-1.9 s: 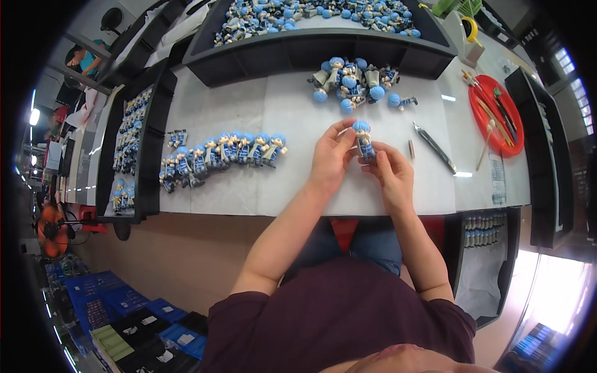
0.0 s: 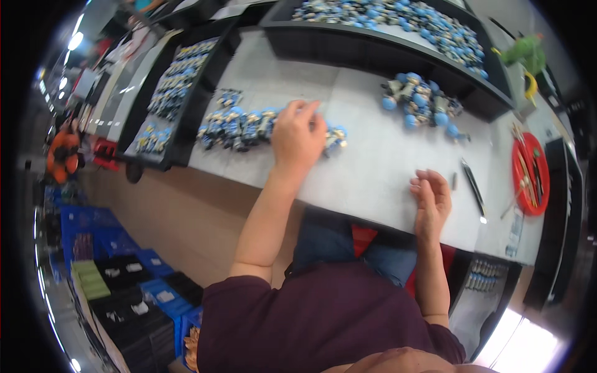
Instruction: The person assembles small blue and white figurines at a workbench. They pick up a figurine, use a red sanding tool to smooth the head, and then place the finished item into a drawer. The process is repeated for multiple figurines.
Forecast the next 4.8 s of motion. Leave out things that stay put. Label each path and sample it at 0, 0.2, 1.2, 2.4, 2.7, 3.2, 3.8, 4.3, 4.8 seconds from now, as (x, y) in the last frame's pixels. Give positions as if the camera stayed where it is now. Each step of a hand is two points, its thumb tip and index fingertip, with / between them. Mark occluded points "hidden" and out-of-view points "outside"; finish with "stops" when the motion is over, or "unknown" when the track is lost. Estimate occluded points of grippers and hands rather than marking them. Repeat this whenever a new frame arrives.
blue-haired figurine: hidden hidden (422, 114) (408, 162) (409, 163) (410, 165) (411, 166) (410, 169) (510, 285)
left hand: (315, 114)/(312, 104) (318, 114)/(306, 102) (393, 132)/(396, 122) (400, 139)/(413, 143) (402, 141)/(413, 142) (403, 145)/(411, 144) (406, 153)/(417, 142) (401, 165)/(415, 149) (426, 221)/(439, 207)
right hand: (425, 182)/(428, 170) (423, 178)/(427, 167) (429, 123)/(433, 112) (404, 184)/(415, 170) (405, 185)/(419, 169) (403, 186)/(423, 169) (405, 186)/(431, 167) (408, 181)/(413, 170) (506, 286)/(509, 289)

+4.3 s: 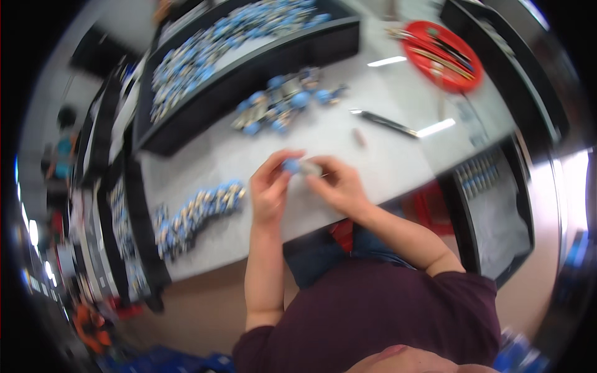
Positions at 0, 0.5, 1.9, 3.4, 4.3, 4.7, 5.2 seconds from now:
blue-haired figurine: (302, 168) (507, 159) hidden hidden hidden hidden hidden
blue-haired figurine: hidden hidden hidden (300, 164) (306, 163) (310, 166) (317, 168)
left hand: (290, 173)/(290, 150) (359, 192)/(360, 171) (370, 190)/(375, 177) (284, 158)/(291, 145) (292, 162)/(295, 148) (302, 167)/(301, 154) (312, 172)/(310, 159)
right hand: (309, 178)/(309, 164) (504, 164)/(509, 163) (424, 125)/(424, 113) (313, 181)/(313, 163) (320, 178)/(327, 158) (361, 136)/(362, 121) (358, 142)/(360, 126)

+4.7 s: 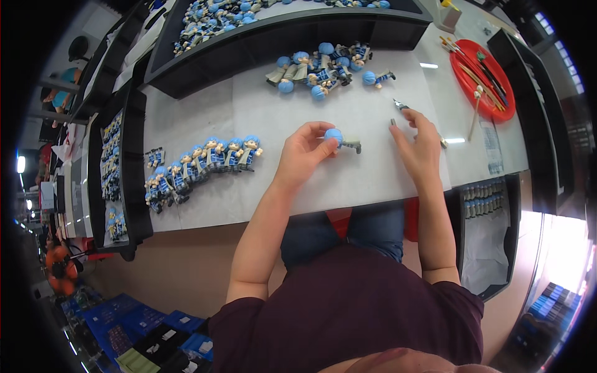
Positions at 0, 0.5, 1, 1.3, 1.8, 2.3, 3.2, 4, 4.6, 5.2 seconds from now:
small red sanding block: (394, 125) (394, 135) (388, 133) (377, 135) (362, 141) (362, 138) (362, 137) (362, 139) (364, 135) (382, 121)
blue-haired figurine: (341, 142) (347, 146) (350, 149) (351, 148) (349, 149) (349, 150) (351, 149) (351, 147) (351, 146) (355, 150)
left hand: (335, 141)/(334, 127) (342, 148)/(342, 135) (345, 152)/(346, 137) (346, 155)/(348, 138) stops
right hand: (398, 130)/(404, 116) (398, 134)/(402, 120) (387, 136)/(387, 120) (372, 142)/(375, 124) (361, 144)/(367, 133) (362, 142)/(373, 130) (362, 143)/(366, 118) (362, 144)/(374, 123) (363, 141)/(379, 122) (381, 123)/(395, 109)

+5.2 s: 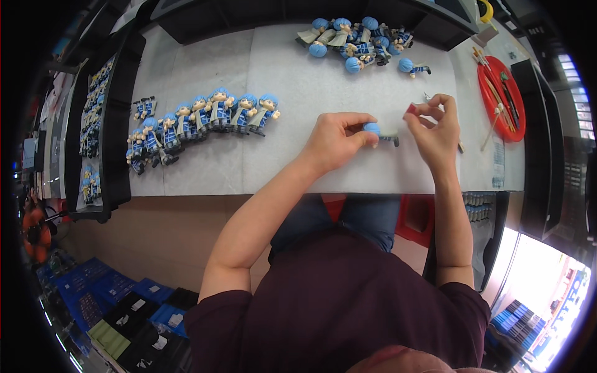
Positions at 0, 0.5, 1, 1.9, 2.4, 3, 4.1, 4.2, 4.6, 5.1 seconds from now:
small red sanding block: (410, 111) (429, 118) stops
blue-haired figurine: (379, 134) (386, 130) (379, 128) (379, 129) (383, 130) (508, 201) (486, 212) (489, 216) (498, 213) (498, 213)
left hand: (373, 139)/(375, 122) (367, 138)/(381, 116) (360, 114)/(369, 103) (357, 116)/(371, 100) (358, 114)/(368, 103) (353, 142)/(357, 127) (351, 167)/(369, 154) stops
right hand: (410, 113)/(429, 103) (396, 140)/(390, 129) (386, 146)/(395, 119) (385, 144)/(396, 122) (382, 145)/(393, 124) (491, 202)/(501, 202) (486, 211)/(487, 212) (489, 215)/(491, 216) (459, 228)/(459, 219) (456, 225)/(456, 218)

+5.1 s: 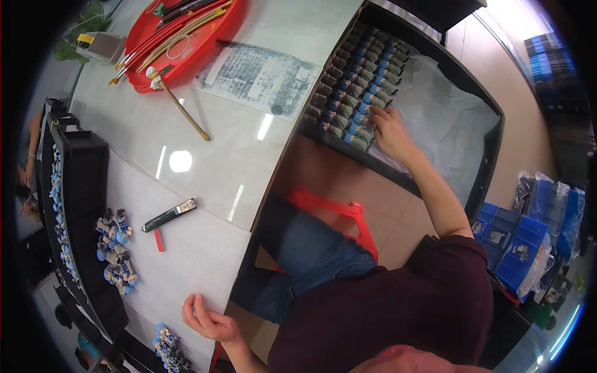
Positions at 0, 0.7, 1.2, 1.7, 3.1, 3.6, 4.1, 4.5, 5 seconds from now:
blue-haired figurine: (401, 48) (401, 48) hidden hidden (411, 55) (404, 45) (402, 48) (406, 49) (409, 46)
right hand: (380, 128)/(371, 122) (385, 87)/(386, 80) (389, 56)/(394, 51) (363, 123)/(358, 116) (411, 58)/(411, 52) (405, 49)/(401, 42) (406, 54)/(403, 46) (409, 52)/(404, 44) (411, 48)/(407, 42)

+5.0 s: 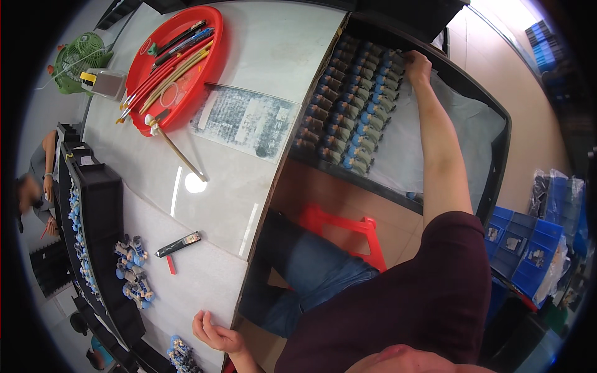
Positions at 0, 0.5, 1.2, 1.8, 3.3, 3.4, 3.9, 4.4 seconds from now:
blue-haired figurine: (405, 58) (375, 118) (311, 253) (309, 257) (307, 251) (312, 257) (198, 325) (195, 325)
blue-haired figurine without cape: (138, 249) (138, 249) (138, 249) (138, 249) (138, 249) (138, 249) (138, 249) (143, 270)
left hand: (212, 329)/(205, 314) (208, 331)/(204, 322) (291, 250)/(295, 232) (293, 252)/(298, 235) (291, 249)/(296, 233) (295, 254)/(302, 238) (188, 330)/(180, 316) (186, 330)/(178, 317)
right hand: (408, 59)/(404, 52) (394, 123)/(393, 117) (328, 262)/(325, 250) (324, 274)/(322, 263) (376, 152)/(375, 140) (375, 149)/(375, 138) (175, 267)/(161, 269) (149, 271)/(135, 260)

